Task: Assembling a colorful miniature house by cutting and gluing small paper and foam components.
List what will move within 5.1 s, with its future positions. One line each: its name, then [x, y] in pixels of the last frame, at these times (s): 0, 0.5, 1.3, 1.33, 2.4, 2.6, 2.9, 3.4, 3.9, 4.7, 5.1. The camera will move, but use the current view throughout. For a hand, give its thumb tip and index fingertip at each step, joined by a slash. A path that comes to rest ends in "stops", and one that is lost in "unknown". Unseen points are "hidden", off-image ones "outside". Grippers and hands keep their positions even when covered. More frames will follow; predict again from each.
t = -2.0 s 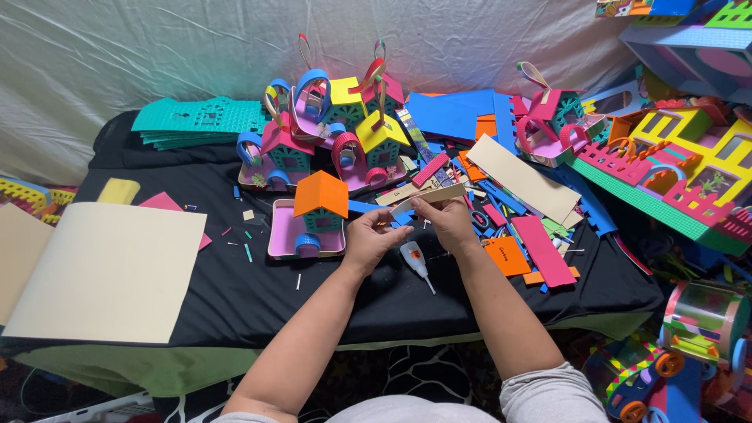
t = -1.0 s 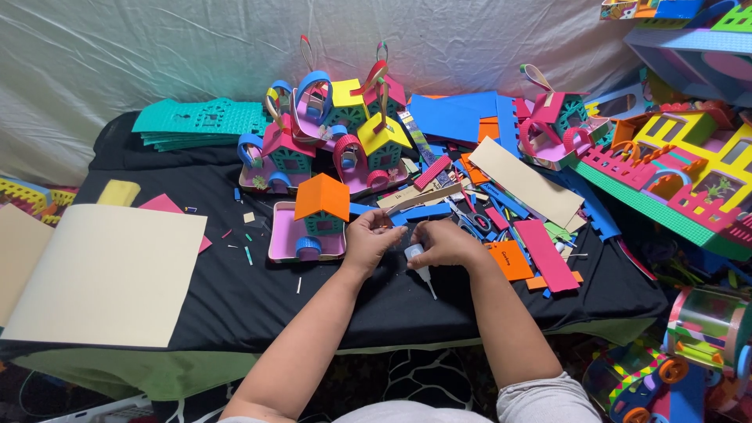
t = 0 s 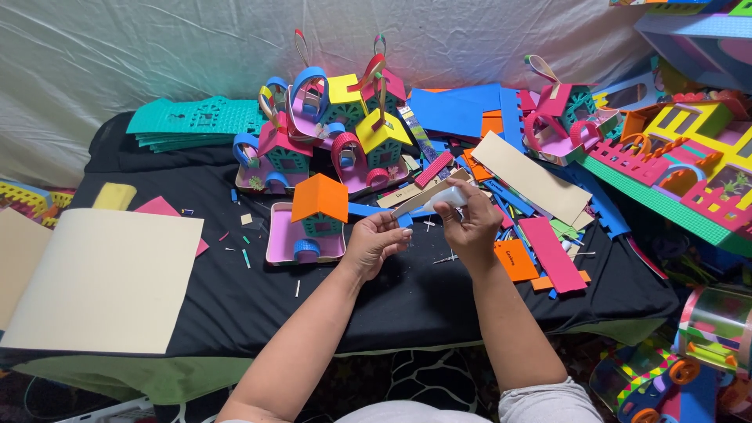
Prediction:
small white glue bottle: [445, 200] [443, 201] [444, 203] [445, 201] [448, 204] [448, 202] [449, 204] [461, 203] [430, 244] stops
right hand: [437, 204]/[451, 179] [434, 205]/[447, 182] [435, 206]/[448, 183] [436, 206]/[448, 183] [442, 207]/[453, 183] [441, 205]/[453, 182] [444, 207]/[455, 184] [457, 199]/[466, 179] [419, 227]/[435, 202] [424, 205]/[421, 207] [422, 203]/[422, 208]

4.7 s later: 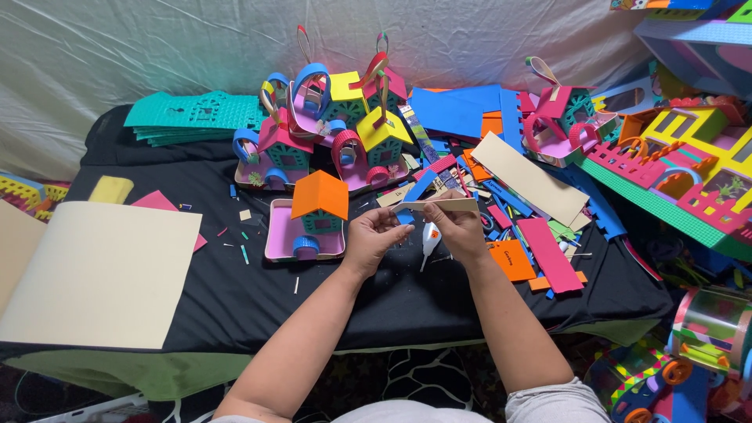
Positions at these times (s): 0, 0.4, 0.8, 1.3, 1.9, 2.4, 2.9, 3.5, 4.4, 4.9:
beige strip with small blue foam piece: [432, 206] [431, 205] [430, 207] [426, 209] [422, 211] [421, 211] [420, 213] [417, 216] [419, 210] [414, 202]
right hand: [424, 204]/[421, 205] [423, 201]/[422, 206] [418, 205]/[420, 208] [415, 209]/[418, 206] [413, 212]/[417, 208] [412, 212]/[417, 210] [412, 215]/[414, 212] [407, 217]/[409, 203] [416, 207]/[417, 200] [424, 229]/[446, 213]

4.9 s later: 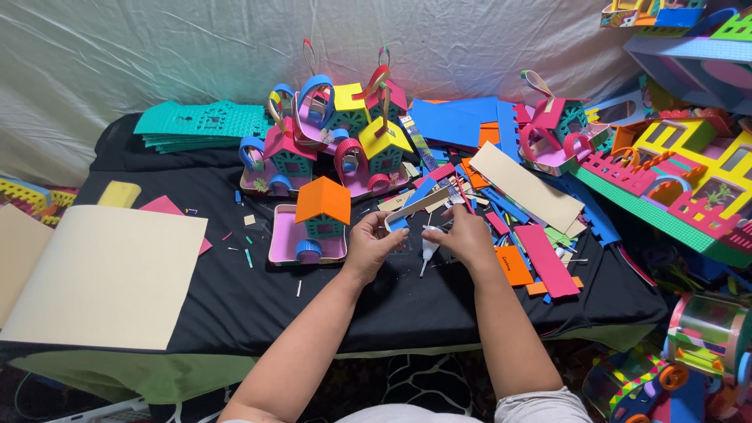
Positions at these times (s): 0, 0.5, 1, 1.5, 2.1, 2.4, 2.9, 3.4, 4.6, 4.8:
small white glue bottle: [430, 244] [443, 219] [445, 210] [445, 210] [445, 209] [446, 208] [446, 208] [430, 234] [423, 243] [423, 243]
right hand: [424, 235]/[445, 220] [437, 209]/[440, 199] [441, 214]/[455, 192] [441, 213]/[455, 192] [440, 212]/[452, 192] [440, 210]/[453, 191] [440, 211]/[455, 191] [421, 226]/[429, 217] [412, 217]/[415, 213] [409, 221]/[413, 216]

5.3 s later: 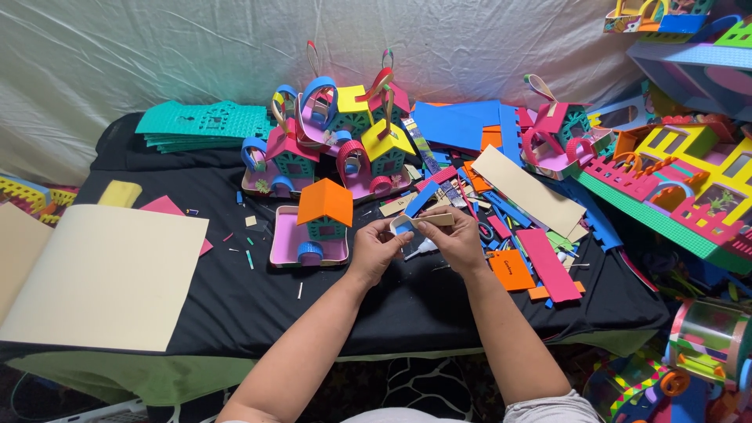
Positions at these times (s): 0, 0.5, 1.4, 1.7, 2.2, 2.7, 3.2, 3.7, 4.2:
left hand: [414, 233]/[403, 220] [414, 234]/[402, 220] [416, 234]/[401, 219] [412, 237]/[397, 218] [415, 241]/[400, 219] [416, 243]/[401, 225] [416, 241]/[401, 222] [422, 245]/[407, 230] [425, 256]/[410, 218]
right hand: [414, 224]/[417, 214] [415, 224]/[417, 214] [412, 224]/[413, 215] [411, 226]/[409, 214] [419, 216]/[417, 214] [415, 226]/[418, 210] [419, 217]/[417, 210] [414, 230]/[411, 216] [415, 235]/[405, 227]

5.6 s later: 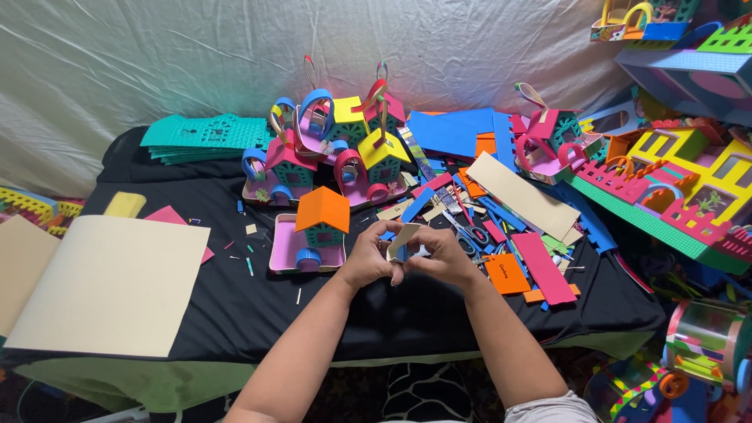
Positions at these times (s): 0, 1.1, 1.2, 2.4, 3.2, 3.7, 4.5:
beige strip with small blue foam piece: [401, 242] [399, 223] [397, 220] [408, 237] [405, 232] [423, 254] [410, 268]
left hand: [408, 284]/[406, 228] [410, 249]/[396, 213] [405, 238]/[394, 216] [415, 252]/[392, 205] [404, 240]/[399, 222] [406, 237]/[404, 229] [403, 250]/[403, 250]
right hand: [397, 265]/[398, 253] [406, 235]/[408, 217] [404, 237]/[405, 218] [413, 230]/[409, 230] [409, 241]/[406, 218] [408, 248]/[398, 236] [411, 266]/[418, 254]

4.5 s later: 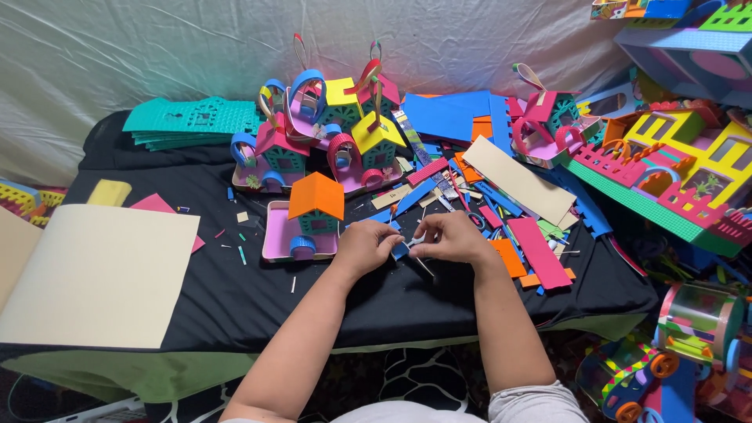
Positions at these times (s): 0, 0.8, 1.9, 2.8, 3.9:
beige strip with small blue foam piece: [408, 254] [403, 213] [401, 257] [412, 244] [405, 224]
small white glue bottle: [418, 240] [422, 236] [416, 213] [421, 221] hidden
left hand: [400, 236]/[400, 235] [391, 212]/[393, 215] [399, 226]/[396, 217] [407, 268]/[419, 255] [404, 244]/[397, 212]
right hand: [408, 252]/[416, 239] [426, 245]/[418, 232] [411, 214]/[418, 196] [417, 231]/[412, 201] [419, 219]/[421, 215]

